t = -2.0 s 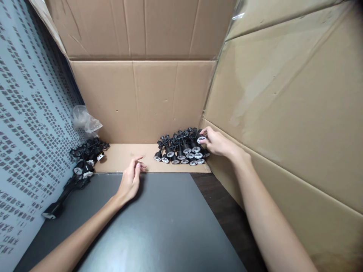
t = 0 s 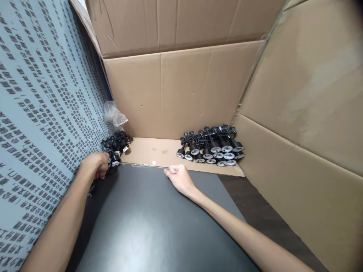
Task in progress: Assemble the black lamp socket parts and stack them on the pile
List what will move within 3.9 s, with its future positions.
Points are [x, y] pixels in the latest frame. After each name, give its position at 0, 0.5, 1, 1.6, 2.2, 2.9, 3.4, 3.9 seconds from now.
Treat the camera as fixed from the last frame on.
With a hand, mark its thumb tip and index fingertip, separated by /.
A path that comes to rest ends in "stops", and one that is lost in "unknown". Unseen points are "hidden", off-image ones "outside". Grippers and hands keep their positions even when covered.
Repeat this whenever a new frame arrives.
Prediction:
right hand: [166, 171]/[178, 174] [163, 173]/[177, 173] [165, 160]/[162, 172] [166, 160]/[163, 171] [165, 160]/[167, 174] [164, 163]/[164, 172] [165, 163]/[162, 158] [166, 164]/[163, 161]

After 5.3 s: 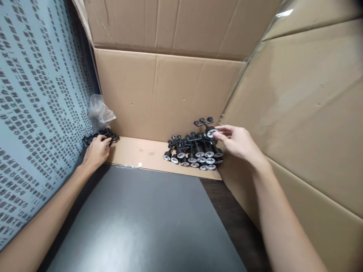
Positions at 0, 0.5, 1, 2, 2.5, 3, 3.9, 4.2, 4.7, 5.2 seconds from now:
black three-headed miniature lamp post: [207, 128] [215, 140] [216, 143] stops
black three-headed miniature lamp post: [102, 140] [104, 137] [107, 129] [149, 152] [151, 152] [151, 153] stops
left hand: [107, 144]/[112, 140] [103, 139]/[105, 133] [107, 132]/[108, 126] [147, 162]/[151, 152] [152, 161]/[151, 162] [149, 159]/[149, 159] [147, 157]/[148, 154] [148, 158]/[151, 155] [150, 159]/[151, 157] [152, 160]/[153, 159]
right hand: [212, 134]/[212, 130] [217, 145]/[216, 144] [220, 148]/[217, 136] [148, 162]/[149, 152] [154, 161]/[155, 155] [153, 163]/[152, 157] [153, 161]/[152, 157] [154, 158]/[152, 157] [153, 158]/[153, 158] [152, 162]/[154, 159]

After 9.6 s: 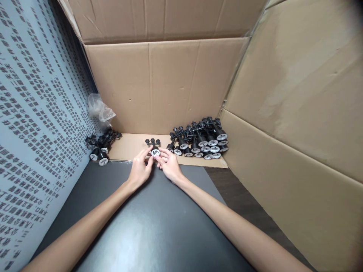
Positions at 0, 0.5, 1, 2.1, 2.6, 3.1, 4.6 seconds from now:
left hand: [153, 156]/[155, 147] [152, 157]/[154, 148] [152, 156]/[154, 148] [154, 156]/[156, 154] [153, 154]/[155, 150] [152, 156]/[154, 155] [154, 154]/[154, 152]

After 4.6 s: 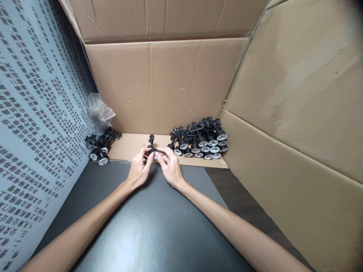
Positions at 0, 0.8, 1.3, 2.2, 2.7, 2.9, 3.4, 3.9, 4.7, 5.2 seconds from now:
left hand: [154, 154]/[154, 152] [153, 153]/[154, 146] [155, 154]/[155, 150] [154, 153]/[155, 149] [154, 153]/[156, 151] [153, 153]/[155, 150] [152, 152]/[155, 147] [153, 153]/[154, 150] [152, 152]/[154, 145] [151, 152]/[152, 149]

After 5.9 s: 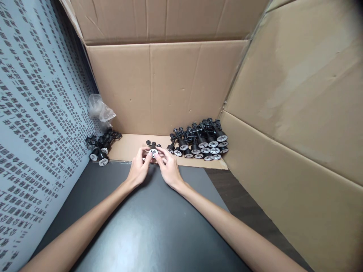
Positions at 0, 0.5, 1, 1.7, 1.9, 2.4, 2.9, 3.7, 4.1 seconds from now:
black three-headed miniature lamp post: [154, 149] [154, 151] [153, 149] [182, 116] [204, 116] [210, 128] [208, 125] [206, 128] [206, 128]
left hand: [152, 153]/[152, 151] [154, 154]/[152, 157] [154, 155]/[153, 156] [153, 155]/[158, 156] [155, 155]/[159, 160] [156, 156]/[159, 167] stops
right hand: [155, 154]/[154, 148] [156, 154]/[154, 151] [156, 154]/[153, 149] [185, 127]/[182, 117] [207, 125]/[206, 116] [211, 135]/[211, 128] [211, 134]/[207, 127] [211, 135]/[206, 128] [210, 138]/[206, 127]

